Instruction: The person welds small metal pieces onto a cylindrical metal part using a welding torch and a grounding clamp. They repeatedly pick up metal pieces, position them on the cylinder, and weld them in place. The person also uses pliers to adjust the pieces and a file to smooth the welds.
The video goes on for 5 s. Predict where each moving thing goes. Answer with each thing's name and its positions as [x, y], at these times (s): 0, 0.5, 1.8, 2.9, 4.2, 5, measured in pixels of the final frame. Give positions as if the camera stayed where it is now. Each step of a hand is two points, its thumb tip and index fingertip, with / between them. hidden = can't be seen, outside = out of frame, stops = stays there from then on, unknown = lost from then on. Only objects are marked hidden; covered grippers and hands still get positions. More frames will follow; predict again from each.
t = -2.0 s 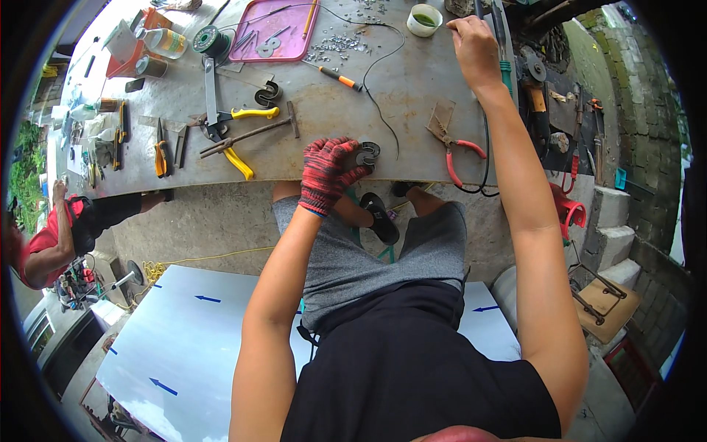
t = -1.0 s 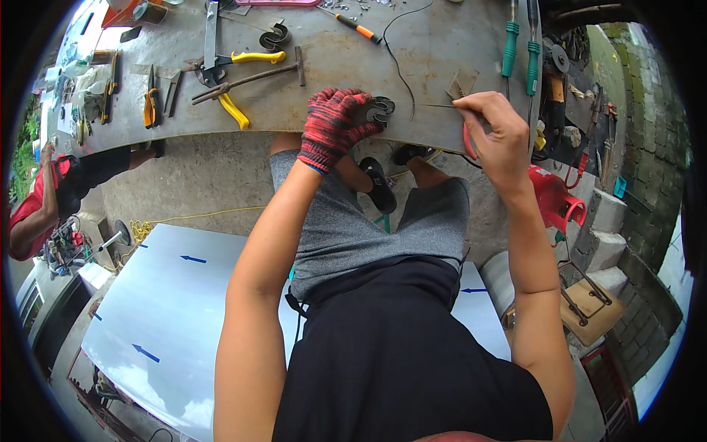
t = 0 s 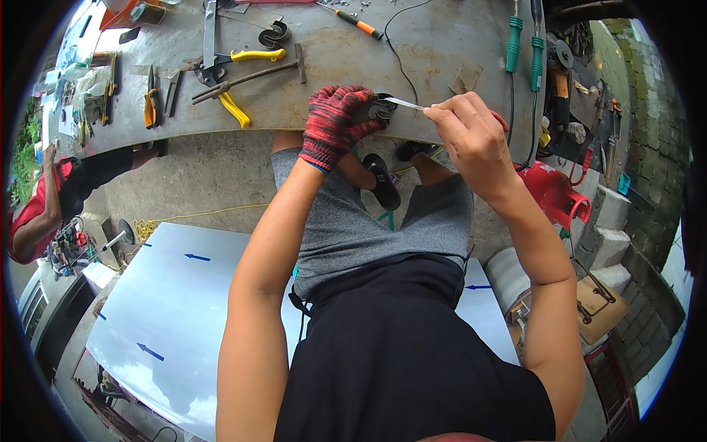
S-shaped metal piece with side strip: [382, 108] [384, 108] [384, 108] [379, 109] [333, 130] [356, 123]
thin metal flux applicator strip: [405, 104] [405, 104] [403, 100] outside outside outside
dark soldering tool with bent tip: [601, 106] [601, 106] [601, 106] [601, 106] [600, 105] [620, 100]
left hand: [379, 127]/[371, 96] [380, 128]/[372, 97] [379, 129]/[371, 96] [374, 128]/[367, 98] [325, 136]/[328, 114] [352, 138]/[350, 110]
right hand: [443, 126]/[434, 111] [448, 122]/[437, 109] [447, 115]/[434, 101] [541, 16]/[541, 9] [593, 120]/[603, 123] [611, 114]/[617, 116]

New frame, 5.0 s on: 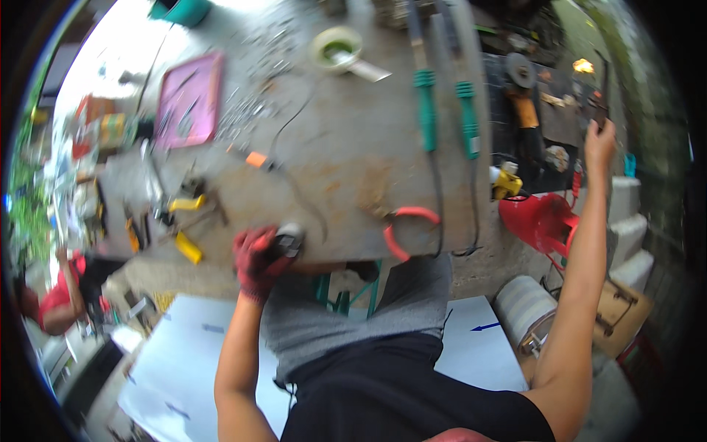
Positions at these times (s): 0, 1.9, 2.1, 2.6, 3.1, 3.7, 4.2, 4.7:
S-shaped metal piece with side strip: [289, 240] [311, 221] stops
dark soldering tool with bent tip: [602, 102] [355, 235] [355, 234] [357, 233] [358, 230] [353, 232] [355, 230] [366, 233]
left hand: [292, 251]/[277, 233] [315, 236]/[297, 211] stops
right hand: [595, 121]/[604, 119] [402, 262]/[374, 240] [403, 261]/[373, 240] [407, 258]/[375, 237] [408, 251]/[374, 231] [407, 250]/[370, 229] [407, 252]/[375, 230] [411, 256]/[380, 232]

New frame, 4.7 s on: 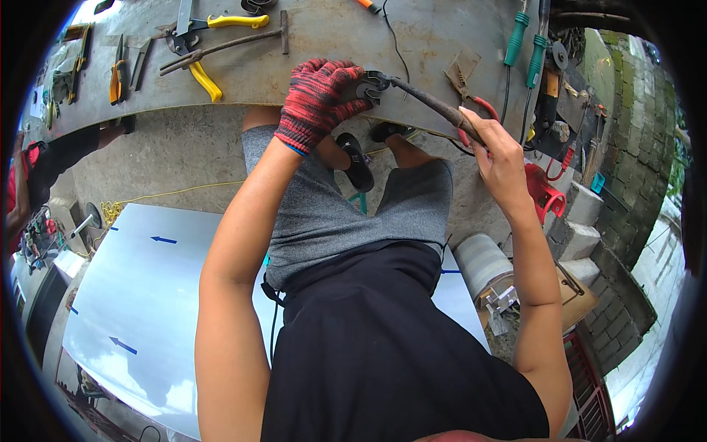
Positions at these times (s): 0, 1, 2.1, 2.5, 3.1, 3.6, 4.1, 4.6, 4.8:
dark soldering tool with bent tip: [441, 108] [429, 104] [430, 105] [426, 104] [425, 104] [471, 91] [487, 91] [493, 100] [487, 89]
right hand: [475, 142]/[464, 107] [470, 134]/[457, 101] [472, 142]/[462, 106] [469, 139]/[458, 105] [468, 138]/[455, 103] [486, 141]/[491, 112] [488, 141]/[497, 114] [492, 142]/[498, 122] [486, 131]/[492, 109]

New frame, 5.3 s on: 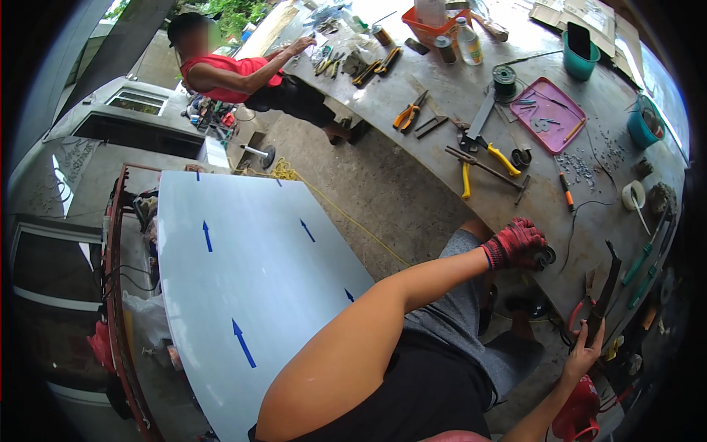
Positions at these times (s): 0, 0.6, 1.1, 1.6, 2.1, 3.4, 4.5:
S-shaped metal piece with side strip: [545, 256] [529, 249] [514, 244] [492, 238] [494, 238] [532, 252] [548, 254]
dark soldering tool with bent tip: [606, 292] [648, 336] hidden hidden hidden hidden hidden
left hand: [533, 269]/[542, 245] [519, 259]/[530, 237] [503, 252]/[516, 231] [485, 237]/[495, 225] [482, 237]/[499, 227] [520, 263]/[532, 239] [538, 269]/[544, 239]
right hand: [586, 326]/[599, 312] [627, 351]/[636, 348] unknown

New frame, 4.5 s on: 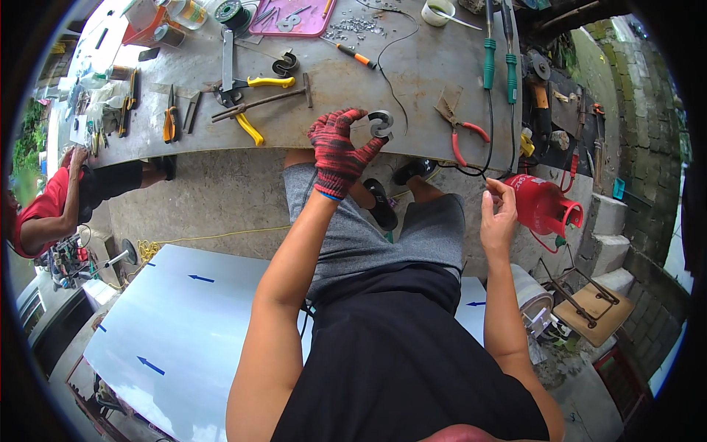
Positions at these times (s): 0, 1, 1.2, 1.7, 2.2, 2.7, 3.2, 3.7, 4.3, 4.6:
S-shaped metal piece with side strip: [380, 124] [409, 186] [404, 191] [425, 206] [432, 213] [409, 214] [389, 195] [360, 180] [357, 185] [355, 194]
left hand: [383, 144]/[363, 115] [405, 206]/[380, 173] [404, 209]/[376, 181] [391, 240]/[398, 207] [392, 227]/[403, 207] [377, 220]/[390, 190] [377, 208]/[382, 176] [350, 192]/[353, 166] [350, 207]/[346, 165] [363, 219]/[343, 171]
right hand: [487, 194]/[489, 182] [407, 216]/[419, 194] [405, 216]/[417, 198] [454, 202]/[435, 198] [460, 204]/[431, 196] [426, 226]/[429, 199] [405, 200]/[391, 178] [375, 186]/[368, 155] [376, 215]/[377, 202] [373, 222]/[371, 210]

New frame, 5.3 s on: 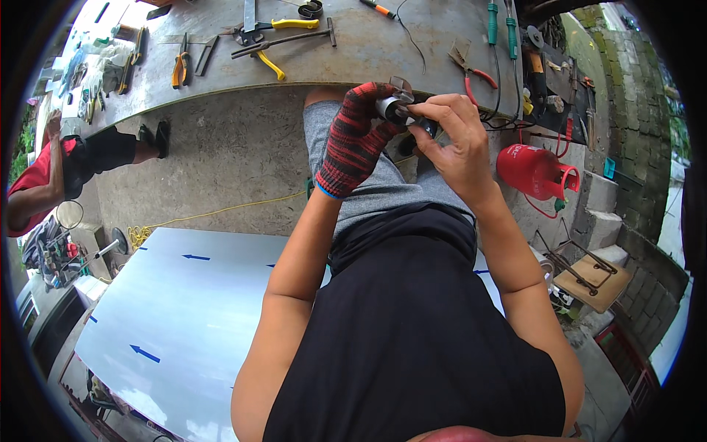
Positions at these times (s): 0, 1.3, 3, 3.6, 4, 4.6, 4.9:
S-shaped metal piece with side strip: [395, 104] [383, 95] [387, 57] [398, 59] [401, 60] [411, 64] [409, 75]
red-handled pliers: [472, 75] [470, 74] [424, 127] [424, 124] [424, 124] [422, 118] [418, 126]
left hand: [401, 130]/[384, 89] [395, 123]/[379, 72] [397, 82]/[380, 39] [403, 87]/[392, 39] [405, 89]/[394, 41] [383, 91]/[418, 111] [377, 77]/[412, 84]
right hand: [415, 131]/[416, 109] [478, 88]/[488, 71] [462, 124]/[415, 133] [453, 123]/[406, 129] [453, 124]/[409, 129] [445, 116]/[411, 125] [442, 123]/[411, 131]

